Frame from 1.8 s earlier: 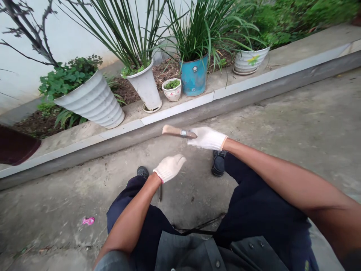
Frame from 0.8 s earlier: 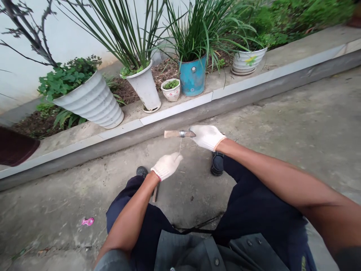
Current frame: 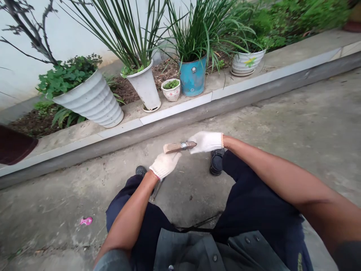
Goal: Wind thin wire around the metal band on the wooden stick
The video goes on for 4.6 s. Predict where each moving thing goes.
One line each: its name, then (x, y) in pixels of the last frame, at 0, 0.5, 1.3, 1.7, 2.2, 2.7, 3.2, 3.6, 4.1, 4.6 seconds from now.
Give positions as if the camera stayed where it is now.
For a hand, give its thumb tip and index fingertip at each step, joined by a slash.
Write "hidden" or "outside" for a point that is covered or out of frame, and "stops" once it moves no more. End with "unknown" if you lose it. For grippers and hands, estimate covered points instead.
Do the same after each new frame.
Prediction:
long wooden stick with wire band: (191, 145) (191, 129) (188, 135) (196, 145) (191, 146) (198, 138) (186, 143) (191, 144) (191, 140) (193, 141)
short wooden stick wire spool: (157, 187) (160, 187) (161, 188) (160, 186) (162, 183) (161, 183) (160, 184) (163, 181) (165, 181) (163, 183)
left hand: (179, 155)/(180, 157) (182, 161)/(182, 164) (181, 157)/(182, 164) (181, 158)/(183, 162) (183, 159)/(182, 165) (181, 154)/(183, 155) (176, 153)/(176, 159) (178, 155)/(178, 161) (179, 151)/(182, 158) (180, 155)/(182, 158)
right hand: (192, 153)/(195, 151) (191, 133)/(194, 133) (187, 141)/(190, 141) (203, 144)/(202, 145) (193, 155)/(195, 153) (198, 140)/(201, 136) (188, 149)/(189, 147) (196, 143)/(196, 144) (190, 149)/(195, 147) (199, 139)/(199, 141)

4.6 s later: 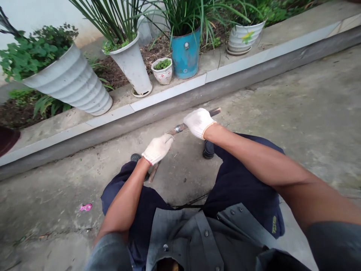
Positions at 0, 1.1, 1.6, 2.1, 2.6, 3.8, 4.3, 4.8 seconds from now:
long wooden stick with wire band: (184, 126) (184, 118) (185, 150) (183, 119) (184, 142) (169, 119) (174, 136) (170, 114)
short wooden stick wire spool: (155, 168) (155, 173) (153, 165) (155, 167) (154, 165) (148, 160) (152, 159) (154, 158)
left hand: (171, 140)/(174, 143) (179, 144)/(181, 150) (172, 140)/(171, 145) (174, 140)/(176, 144) (173, 138)/(172, 141) (163, 130)/(166, 135) (163, 137)/(162, 143) (166, 129)/(167, 134)
right hand: (191, 123)/(191, 125) (189, 121)/(189, 121) (192, 148)/(191, 149) (187, 121)/(187, 121) (191, 144)/(192, 143) (170, 127)/(176, 124) (181, 133)/(182, 134) (172, 125)/(175, 124)

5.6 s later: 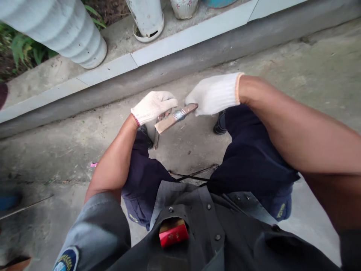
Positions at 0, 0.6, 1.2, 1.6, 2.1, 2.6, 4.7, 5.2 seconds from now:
long wooden stick with wire band: (188, 109) (192, 88) (183, 70) (193, 94) (188, 70) (195, 109) (195, 98) (200, 97)
thin metal wire: hidden hidden (176, 87) (176, 86) (177, 85) (182, 109) hidden hidden
left hand: (173, 100)/(173, 112) (178, 106)/(179, 113) (178, 99)/(178, 107) (177, 105)/(175, 113) (177, 99)/(179, 107) (176, 106)/(177, 112) (183, 106)/(181, 115) (181, 109)/(179, 118)
right hand: (196, 112)/(198, 111) (198, 89)/(199, 89) (177, 87)/(186, 87) (189, 99)/(197, 96) (190, 87)/(194, 83) (199, 109)/(203, 109) (196, 107)/(200, 104) (207, 100)/(208, 99)

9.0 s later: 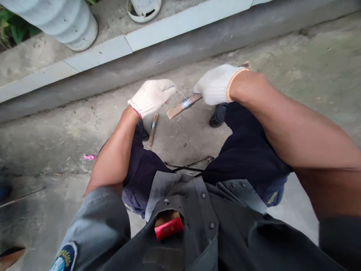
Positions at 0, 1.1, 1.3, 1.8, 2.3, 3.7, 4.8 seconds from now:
long wooden stick with wire band: (193, 99) (196, 83) (192, 60) (194, 91) (194, 71) (197, 56) (200, 43)
thin metal wire: (181, 94) (181, 78) (181, 75) hidden hidden (181, 73) (182, 69)
left hand: (174, 92)/(172, 100) (182, 91)/(180, 101) (181, 90)/(182, 98) (176, 93)/(177, 100) (181, 90)/(181, 98) (181, 89)/(180, 98) (180, 92)/(183, 97)
right hand: (206, 101)/(207, 100) (195, 97)/(201, 94) (187, 76)/(192, 75) (199, 93)/(201, 92) (194, 90)/(200, 87) (192, 68)/(195, 62) (202, 60)/(205, 56)

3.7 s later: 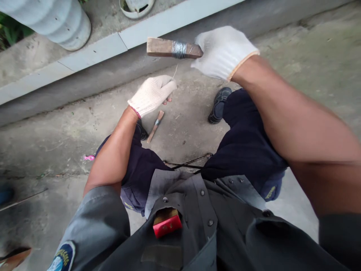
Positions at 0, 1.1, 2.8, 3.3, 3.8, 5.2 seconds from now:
long wooden stick with wire band: (192, 51) (194, 38) hidden hidden (193, 99) (191, 71)
short wooden stick wire spool: (156, 126) (153, 126) (148, 127) (154, 126) (153, 127) (150, 126)
thin metal wire: (176, 69) (177, 65) (176, 99) (178, 68) (178, 100) (177, 84)
left hand: (176, 86)/(176, 95) (176, 89)/(179, 94) (170, 92)/(168, 100) (176, 93)/(177, 100) (173, 96)/(173, 101) (174, 88)/(174, 97)
right hand: (186, 64)/(190, 58) (197, 55)/(200, 51) unknown

